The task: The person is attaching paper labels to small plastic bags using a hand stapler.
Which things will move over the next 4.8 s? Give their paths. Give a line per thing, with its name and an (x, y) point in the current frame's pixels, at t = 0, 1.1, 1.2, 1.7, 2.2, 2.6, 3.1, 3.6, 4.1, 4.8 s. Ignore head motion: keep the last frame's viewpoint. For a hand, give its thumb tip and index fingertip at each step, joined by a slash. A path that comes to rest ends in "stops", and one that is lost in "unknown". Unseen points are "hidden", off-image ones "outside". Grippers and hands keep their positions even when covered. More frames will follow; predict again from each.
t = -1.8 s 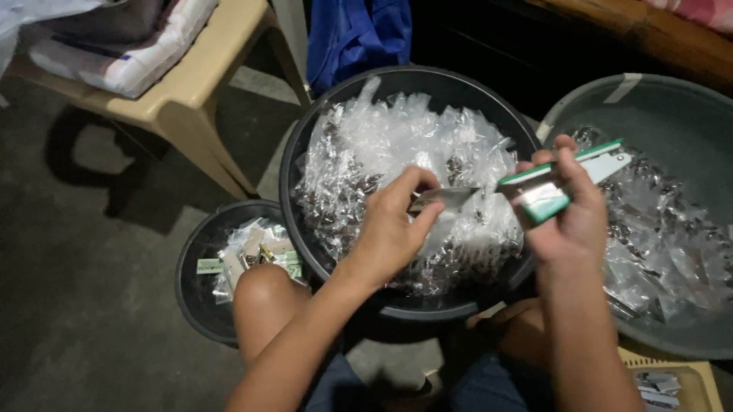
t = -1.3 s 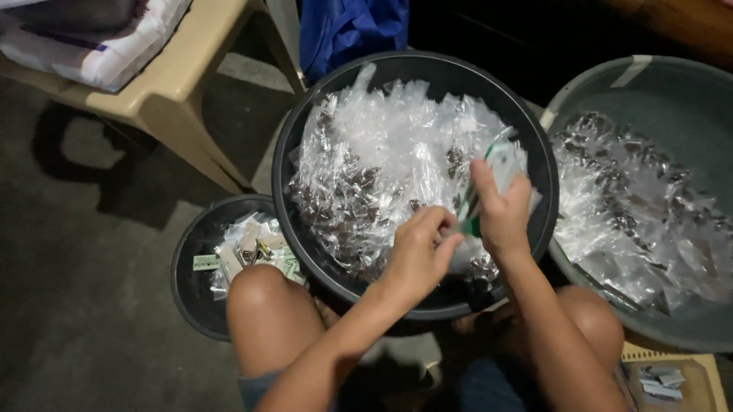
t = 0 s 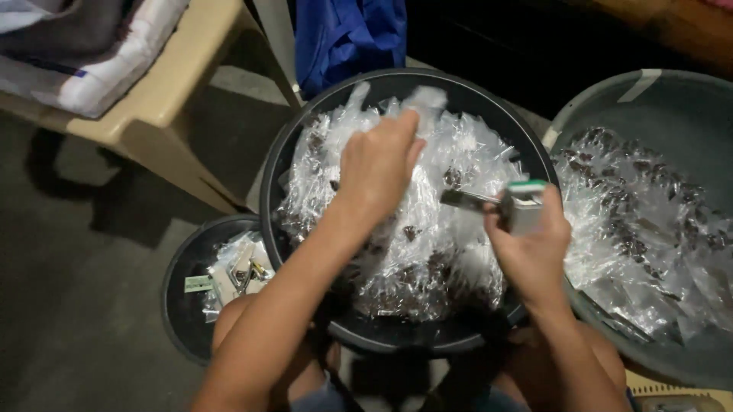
green and white hand stapler: (523, 206) (555, 221) (583, 219) (492, 193) (534, 201) (537, 206) (500, 209) (556, 233) (531, 220) (505, 179)
paper label with stapled plastic bags: (467, 204) (470, 227) (460, 222) (456, 244) (478, 197) (478, 198) (433, 205) (477, 228) (455, 221) (436, 225)
small clear plastic bag: (421, 109) (446, 273) (435, 272) hidden hidden hidden hidden hidden hidden hidden
small clear plastic bag: hidden hidden hidden hidden hidden hidden (445, 125) (457, 237) (415, 315) (429, 284)
left hand: (420, 142)/(409, 146) (442, 235)/(454, 230) (441, 231)/(433, 206) (457, 246)/(452, 236) (379, 152)/(368, 154) (341, 160)/(337, 169) (413, 176)/(401, 178) (472, 236)/(490, 222) (431, 224)/(445, 220) (444, 232)/(433, 220)
right hand: (487, 213)/(507, 192) (493, 220)/(509, 209) (537, 196)/(564, 191) (475, 176)/(481, 194) (497, 208)/(519, 200) (499, 207)/(525, 198) (448, 210)/(470, 200) (481, 230)/(514, 215) (475, 215)/(493, 210) (487, 150)/(489, 180)

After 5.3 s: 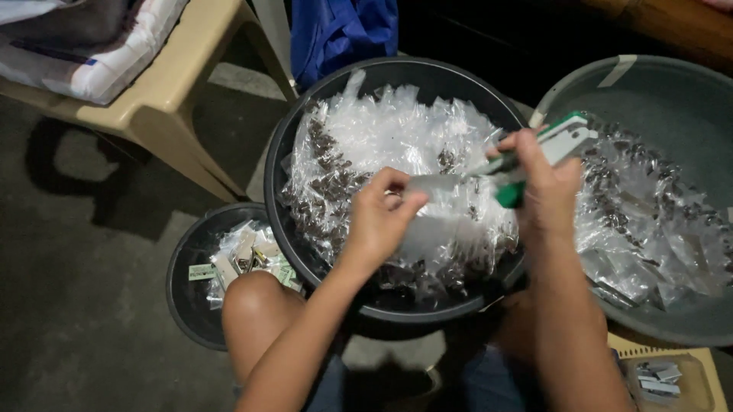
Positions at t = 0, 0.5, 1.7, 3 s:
green and white hand stapler: (544, 154) (482, 210) (525, 212) hidden
paper label with stapled plastic bags: (435, 190) (443, 195) (478, 249) hidden
left hand: (427, 202)/(414, 188) (441, 226)/(428, 184) (458, 276)/(464, 269) (347, 273)/(353, 262)
right hand: (516, 127)/(510, 147) (446, 217)/(467, 207) (501, 242)/(504, 200) (585, 224)/(578, 210)

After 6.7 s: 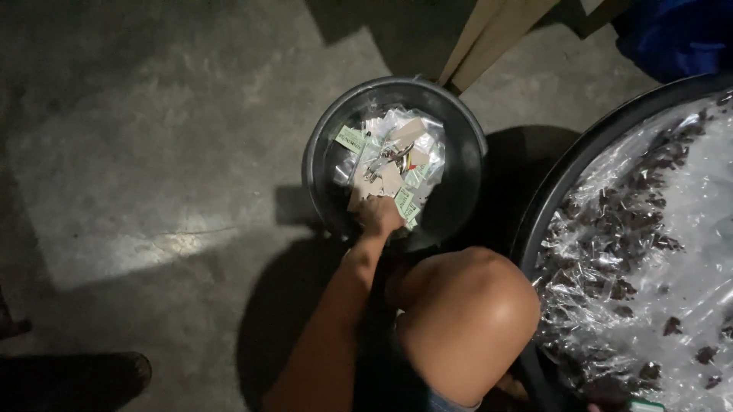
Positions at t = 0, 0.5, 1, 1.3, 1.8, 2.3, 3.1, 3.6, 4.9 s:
bunch of green paper labels: (407, 206) (408, 208) (437, 137) (702, 311) outside outside stops
left hand: (402, 219)/(387, 210) (412, 207)/(394, 191) (440, 140)/(432, 121) (617, 288)/(645, 245) outside (723, 389)/outside (667, 320)/(633, 322) outside outside

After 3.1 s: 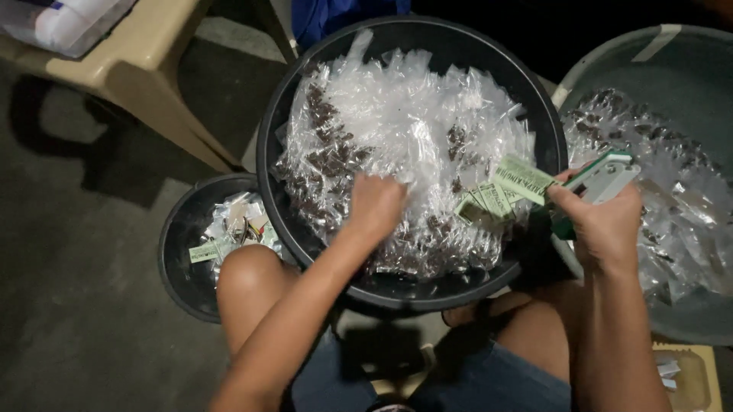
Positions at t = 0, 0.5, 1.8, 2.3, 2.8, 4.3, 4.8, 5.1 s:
green and white hand stapler: (596, 185) (521, 216) (575, 180) (506, 169) (535, 161) (595, 171) (605, 176) (596, 176)
green paper label with stapled plastic bags: (523, 179) (448, 210) (451, 199) (448, 217) (476, 194) (532, 156) (545, 153) (535, 150)
left hand: (408, 193)/(397, 210) (426, 158)/(425, 143) (457, 210)/(457, 196) (463, 221)/(460, 207) (478, 204)/(480, 188) (415, 153)/(410, 170) (417, 181)/(404, 187) (417, 139)/(414, 149)
right hand: (550, 191)/(568, 178) (473, 214)/(497, 202) (577, 149)/(557, 147) (505, 134)/(492, 165) (541, 127)/(526, 150) (552, 168)/(572, 159) (564, 169)/(595, 165) (558, 171)/(589, 164)

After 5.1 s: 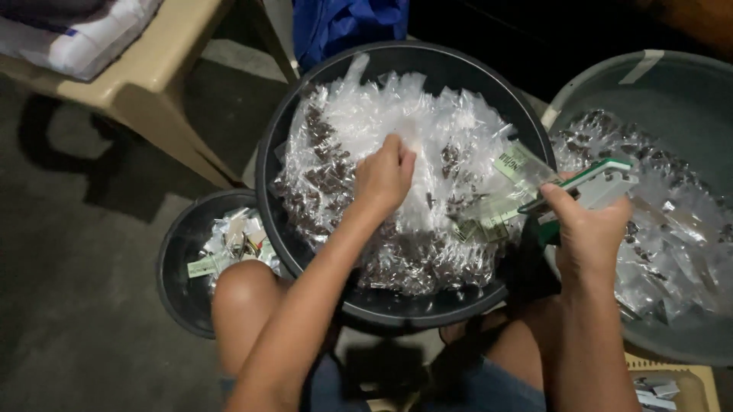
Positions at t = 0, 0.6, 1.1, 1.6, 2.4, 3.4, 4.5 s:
green and white hand stapler: (582, 192) (536, 195) (551, 201) (571, 202) (519, 195) (547, 196) (576, 206)
green paper label with stapled plastic bags: (523, 167) (470, 191) (462, 209) (446, 199) (431, 212) (478, 182) (489, 226)
small clear plastic bag: (403, 128) (435, 174) (436, 242) (423, 256) hidden hidden hidden
small clear plastic bag: hidden hidden hidden hidden hidden (409, 86) (453, 269)
left hand: (410, 156)/(407, 166) (451, 194)/(446, 182) (436, 210)/(454, 195) (430, 205)/(418, 189) (423, 220)/(421, 206) (404, 100)/(381, 101) (472, 222)/(500, 214)
right hand: (546, 187)/(575, 181) (491, 196)/(516, 180) (486, 207)/(510, 196) (531, 181)/(548, 179) (475, 202)/(491, 194) (506, 199)/(518, 188) (500, 208)/(532, 194)

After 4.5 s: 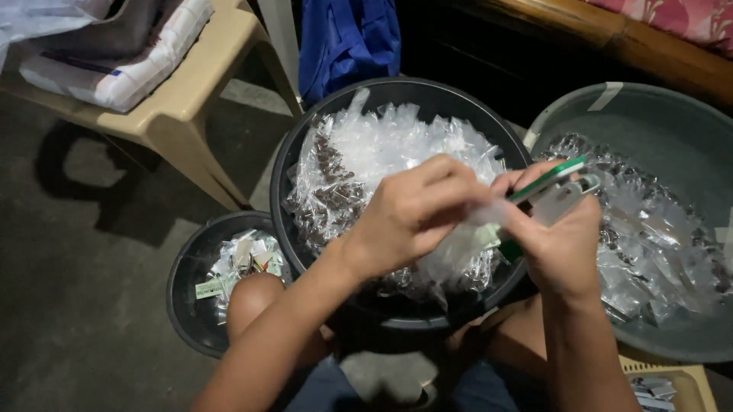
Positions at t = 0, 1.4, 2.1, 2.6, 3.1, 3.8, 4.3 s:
green and white hand stapler: (552, 195) (484, 169) (507, 216) (465, 232) (486, 226) (554, 199) hidden
green paper label with stapled plastic bags: (483, 213) (445, 212) (451, 208) (430, 215) (433, 221) (493, 240) outside
left hand: (469, 208)/(491, 198) (450, 217)/(448, 206) (434, 213)/(418, 198) (417, 229)/(419, 221) (462, 244)/(414, 132) (468, 295)/(462, 285) (418, 273)/(425, 261)
right hand: (491, 201)/(516, 187) (469, 143)/(474, 172) (471, 221)/(490, 210) (449, 231)/(461, 221) (460, 233)/(471, 219) (528, 229)/(534, 200) outside

